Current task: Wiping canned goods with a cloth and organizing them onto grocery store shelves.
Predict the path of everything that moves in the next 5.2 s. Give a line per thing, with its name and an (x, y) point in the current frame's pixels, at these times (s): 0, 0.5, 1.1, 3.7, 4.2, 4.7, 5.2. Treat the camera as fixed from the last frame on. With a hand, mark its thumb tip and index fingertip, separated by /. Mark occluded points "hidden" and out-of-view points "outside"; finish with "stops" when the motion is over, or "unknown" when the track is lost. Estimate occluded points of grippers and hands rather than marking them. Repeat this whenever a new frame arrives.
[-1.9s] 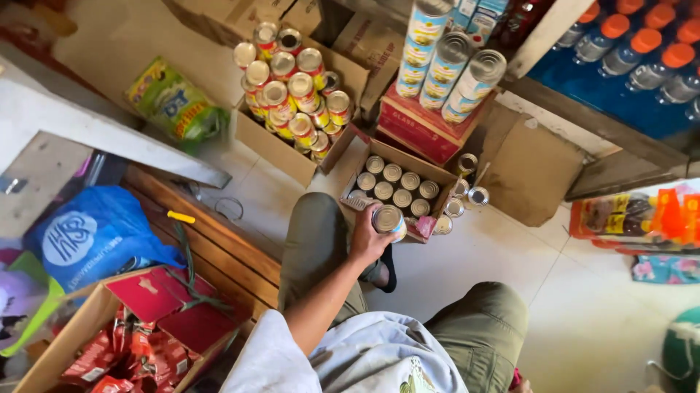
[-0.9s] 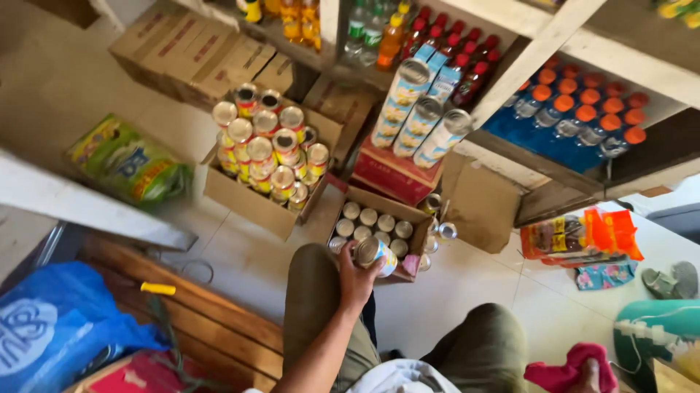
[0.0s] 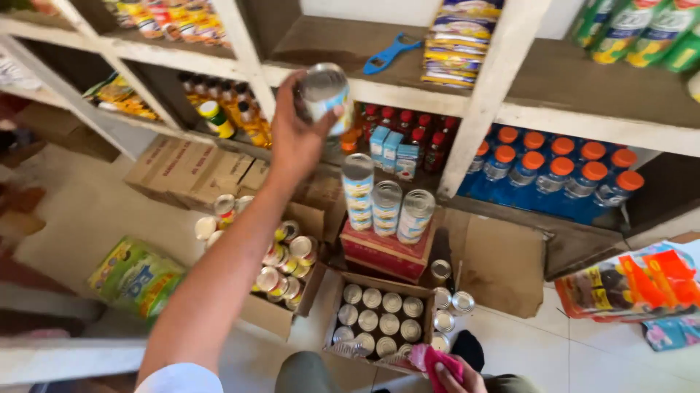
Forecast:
blue and white Doreen can: (326, 98) (560, 124) (613, 91) (667, 117) stops
pink-red cloth: (442, 368) (415, 368) (421, 377) hidden (418, 373) outside outside
left hand: (340, 116)/(304, 77) (523, 139)/(504, 78) (589, 87)/(549, 43) (508, 142)/(546, 105) (373, 363)/(362, 340) (407, 352)/(401, 343) (420, 341)/(427, 326)
right hand: (440, 366)/(438, 358) (413, 365)/(412, 356) (418, 377)/(418, 365) unknown

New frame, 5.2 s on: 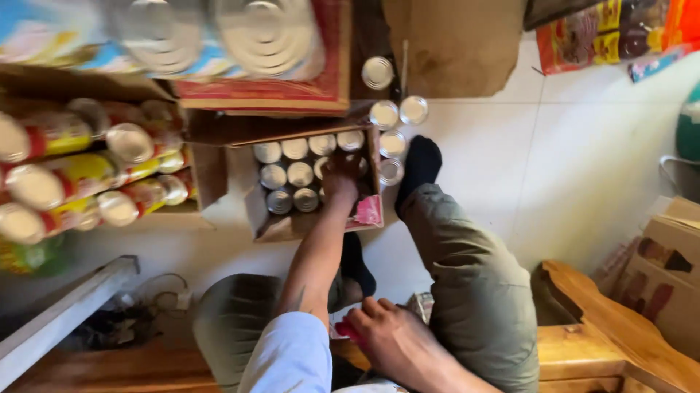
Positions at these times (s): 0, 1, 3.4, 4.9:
blue and white Doreen can: (359, 187) (361, 176) (289, 183) (263, 191)
pink-red cloth: (348, 329) (438, 315) (344, 247) (314, 261)
left hand: (353, 171)/(357, 150) (338, 174)/(338, 134) (275, 198)/(276, 169) (253, 176)/(256, 141)
right hand: (361, 343)/(348, 327) (436, 297)/(427, 275) (327, 240)/(329, 202) (305, 274)/(306, 226)

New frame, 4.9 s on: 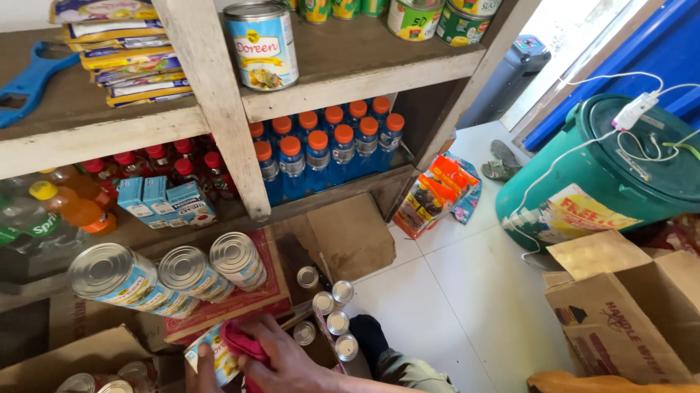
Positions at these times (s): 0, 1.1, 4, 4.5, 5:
pink-red cloth: (245, 347) (257, 337) (273, 343) (281, 343) (272, 346)
right hand: (241, 359)/(235, 325) (248, 326)/(251, 303) (271, 347)/(271, 325) (275, 343)/(280, 325) (274, 352)/(262, 315)

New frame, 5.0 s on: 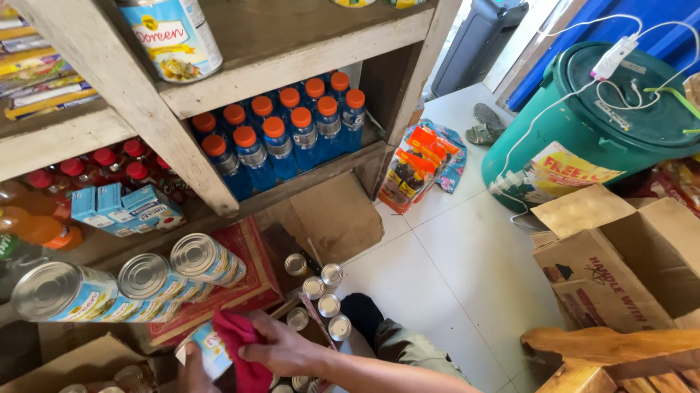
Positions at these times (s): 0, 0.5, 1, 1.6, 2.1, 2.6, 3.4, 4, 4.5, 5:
blue and white Doreen can: (207, 350) (216, 353) (212, 353) (225, 347) (223, 344) (225, 339) (217, 347) stops
pink-red cloth: (242, 345) (248, 350) (246, 350) (253, 338) (254, 327) (260, 331) (238, 347) (239, 336) (243, 338) (245, 336)
left hand: (188, 368)/(195, 351) (196, 347)/(205, 337) (207, 343)/(213, 327) (201, 344)/(209, 331) (208, 339)/(211, 328) (195, 345)/(207, 330) (184, 350)/(199, 332) (200, 342)/(218, 330) (187, 349)/(209, 332) (190, 346)/(214, 328)
right hand: (243, 351)/(230, 316) (240, 340)/(240, 317) (236, 337)/(240, 326) (239, 326)/(231, 309) (244, 325)/(237, 303) (254, 326)/(250, 312) (238, 349)/(225, 333) (241, 334)/(220, 316) (245, 334)/(230, 318) (252, 332)/(234, 318)

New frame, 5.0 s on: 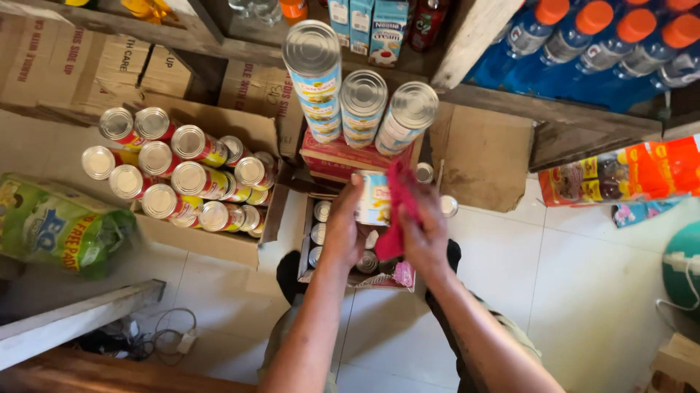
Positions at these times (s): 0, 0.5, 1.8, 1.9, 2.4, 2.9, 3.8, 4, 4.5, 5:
pink-red cloth: (397, 207) (401, 207) (396, 213) (409, 206) (409, 207) (406, 208) (384, 219) (406, 207) stops
left hand: (354, 178)/(374, 178) (350, 177)/(368, 177) (349, 178)/(367, 174) (358, 182)/(374, 179) (368, 184)/(381, 178) (371, 187)/(377, 178) (354, 179)/(363, 168) (369, 185)/(384, 178) (373, 186)/(382, 175) (363, 186)/(383, 178)
right hand: (404, 209)/(401, 186) (407, 210)/(405, 182) (397, 219)/(391, 186) (410, 206)/(409, 176) (413, 207)/(409, 180) (408, 209)/(404, 183) (394, 233)/(382, 198) (410, 212)/(409, 177) stops

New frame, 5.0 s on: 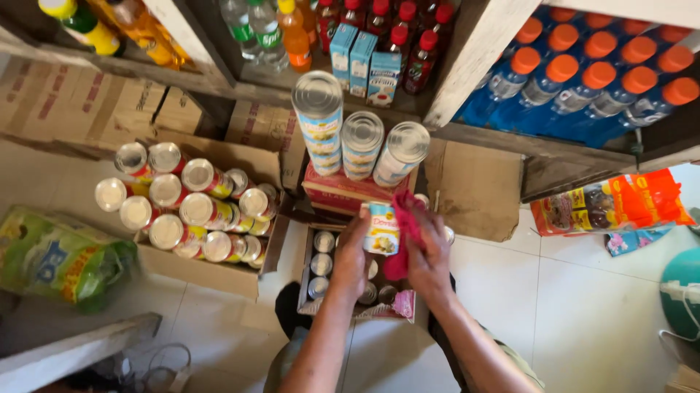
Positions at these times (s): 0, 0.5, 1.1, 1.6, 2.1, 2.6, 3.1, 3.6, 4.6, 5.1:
blue and white Doreen can: (381, 228) (367, 222) (362, 217) (370, 223) (372, 226) (368, 221) (371, 222) (374, 227) (379, 233) (376, 234)
pink-red cloth: (404, 230) (393, 225) (387, 235) (396, 234) (389, 238) (391, 235) (400, 233) (399, 230) (409, 226) (401, 227)
left hand: (362, 212)/(380, 204) (357, 215)/(362, 204) (349, 206)/(366, 200) (359, 209)/(375, 208) (351, 209)/(370, 205) (350, 207)/(370, 202) (346, 205)/(372, 202) (357, 208)/(378, 205) (368, 219)/(375, 205) (371, 217)/(375, 206)
right hand: (409, 237)/(405, 204) (401, 237)/(394, 213) (395, 253)/(389, 218) (404, 251)/(395, 217) (398, 259)/(383, 226) (396, 253)/(388, 220) (406, 245)/(400, 215) (409, 247)/(400, 212) (414, 241)/(407, 211) (410, 245)/(400, 212)

